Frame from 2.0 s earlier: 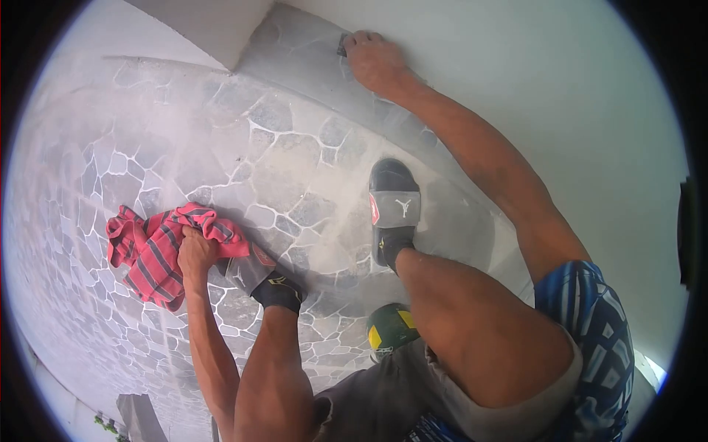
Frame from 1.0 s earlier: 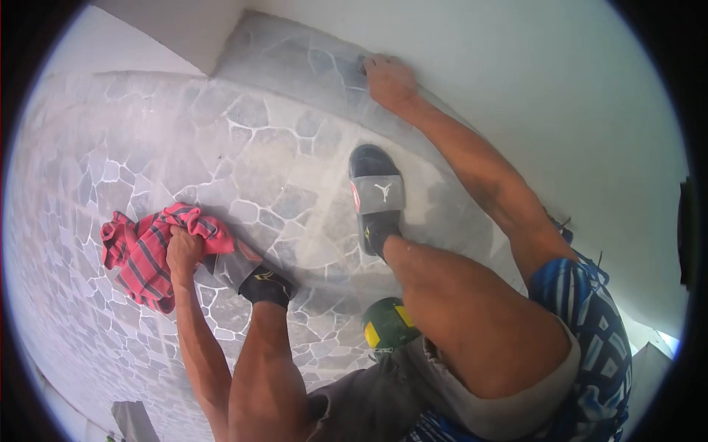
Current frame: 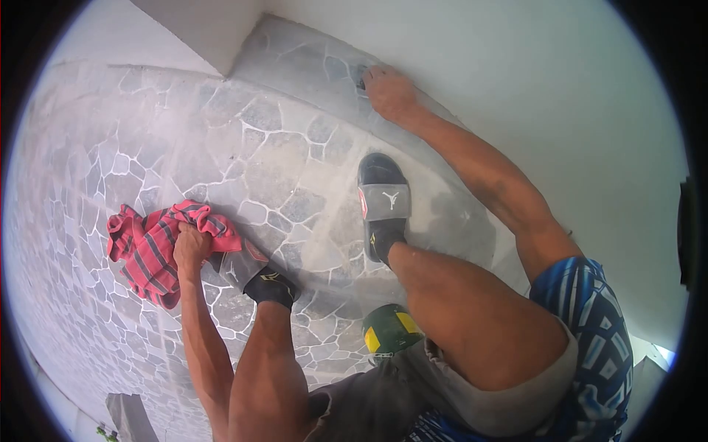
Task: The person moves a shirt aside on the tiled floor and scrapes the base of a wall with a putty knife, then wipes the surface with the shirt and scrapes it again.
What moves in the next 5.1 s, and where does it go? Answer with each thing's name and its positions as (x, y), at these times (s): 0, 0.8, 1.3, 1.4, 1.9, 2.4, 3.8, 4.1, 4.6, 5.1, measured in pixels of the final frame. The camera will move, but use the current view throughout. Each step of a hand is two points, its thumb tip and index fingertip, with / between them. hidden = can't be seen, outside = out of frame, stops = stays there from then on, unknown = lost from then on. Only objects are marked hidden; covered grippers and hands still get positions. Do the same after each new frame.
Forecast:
dark flat putty knife: (365, 78) (344, 66) (341, 89) (340, 89) (315, 87) (278, 87) (276, 57) (271, 86) (267, 95) (264, 84)
right hand: (374, 89)/(371, 82) (352, 78)/(350, 69) (354, 101)/(344, 87) (356, 102)/(342, 86) (334, 95)/(317, 83) (291, 94)/(276, 75) (288, 74)/(281, 66) (284, 88)/(279, 81) (283, 102)/(277, 93) (280, 92)/(274, 87)

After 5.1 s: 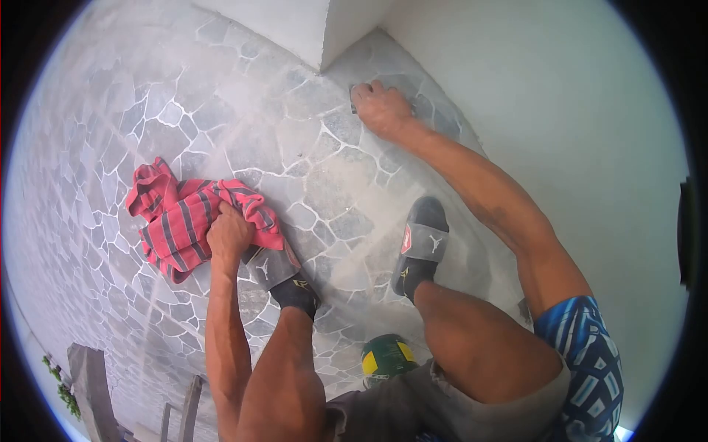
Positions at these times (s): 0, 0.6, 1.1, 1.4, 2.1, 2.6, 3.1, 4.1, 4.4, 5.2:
dark flat putty knife: (358, 97) (355, 91) (358, 100) (356, 96) (359, 79) (357, 80) (361, 84) (402, 95) (405, 102) (412, 107)
right hand: (372, 112)/(367, 104) (368, 101)/(362, 95) (369, 102)/(361, 98) (369, 102)/(360, 96) (361, 91)/(344, 82) (353, 91)/(346, 87) (354, 94)/(343, 88) (381, 78)/(392, 78) (392, 88)/(397, 85) (392, 92)/(402, 90)

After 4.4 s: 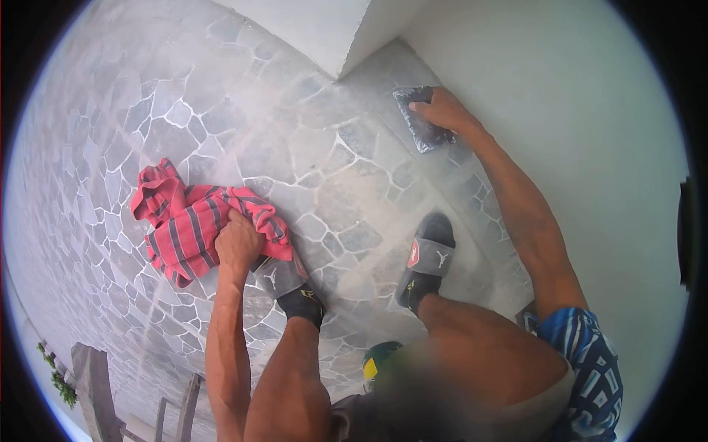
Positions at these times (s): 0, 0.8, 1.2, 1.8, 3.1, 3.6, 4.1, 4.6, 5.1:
dark flat putty knife: (423, 118) (429, 123) (439, 126) (397, 120) (400, 100) (400, 102) (370, 106) (351, 102) (371, 97)
right hand: (410, 103)/(415, 99) (411, 108)/(420, 105) (424, 111)/(432, 111) (391, 105)/(395, 97) (387, 86)/(397, 80) (385, 83)/(389, 79) (372, 85)/(381, 89) (363, 82)/(368, 87) (382, 72)/(387, 78)

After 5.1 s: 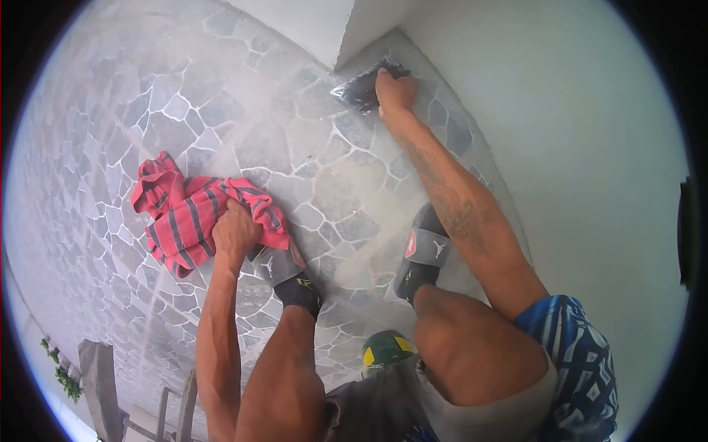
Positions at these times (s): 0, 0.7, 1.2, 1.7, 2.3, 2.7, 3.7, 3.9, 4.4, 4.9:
dark flat putty knife: (366, 87) (433, 128) (434, 146) (439, 150) (437, 148) (424, 138) (403, 116) (400, 112) (398, 149) (357, 124)
right hand: (377, 63)/(383, 68) (427, 114)/(430, 108) (430, 135)/(441, 126) (427, 137)/(431, 121) (426, 134)/(431, 119) (417, 112)/(424, 104) (391, 98)/(400, 85) (385, 90)/(394, 78) (395, 162)/(397, 152) (355, 145)/(356, 138)

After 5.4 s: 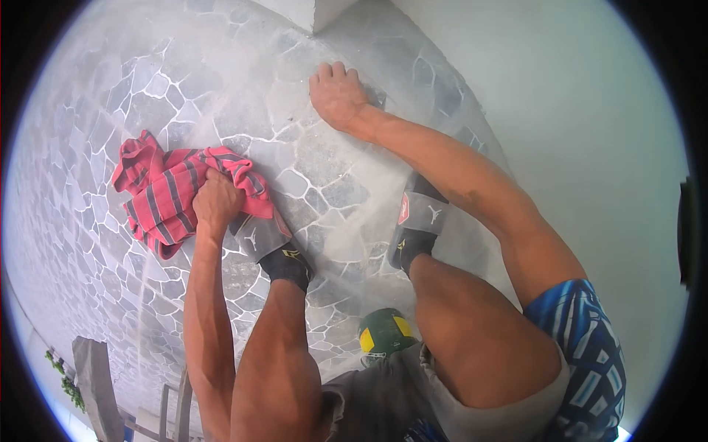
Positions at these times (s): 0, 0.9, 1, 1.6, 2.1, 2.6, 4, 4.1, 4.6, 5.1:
dark flat putty knife: (365, 94) (369, 123) (374, 102) (364, 101) (353, 108) (339, 109) (352, 137) (377, 135) (395, 164) (404, 166)
right hand: (329, 86)/(329, 76) (374, 130)/(373, 123) (376, 124)/(376, 116) (367, 116)/(367, 106) (364, 113)/(361, 104) (352, 108)/(351, 102) (360, 141)/(357, 130) (385, 144)/(383, 132) (408, 163)/(406, 154) (411, 168)/(409, 159)

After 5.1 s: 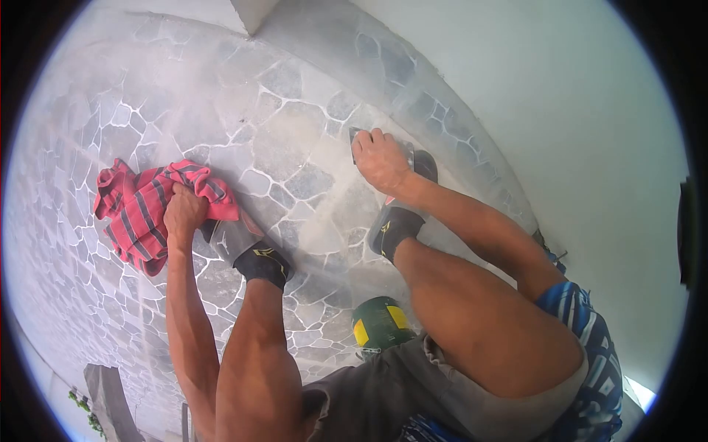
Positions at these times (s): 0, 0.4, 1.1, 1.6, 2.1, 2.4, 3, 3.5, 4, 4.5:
dark flat putty knife: (363, 145) (372, 120) (373, 154) (375, 160) (389, 177) (386, 186) (385, 157) (380, 157) (379, 156) (382, 141)
left hand: (195, 190)/(180, 193) (202, 191)/(182, 195) (194, 193)/(180, 194) (192, 191)/(179, 192) (208, 201)/(202, 198) (215, 187)/(192, 194) stops
right hand: (370, 145)/(366, 137) (381, 140)/(378, 130) (376, 156)/(373, 146) (372, 164)/(370, 156) (376, 178)/(374, 172) (373, 184)/(372, 178) (374, 156)/(373, 150) (375, 156)/(374, 149) (378, 157)/(377, 150) (380, 151)/(380, 145)

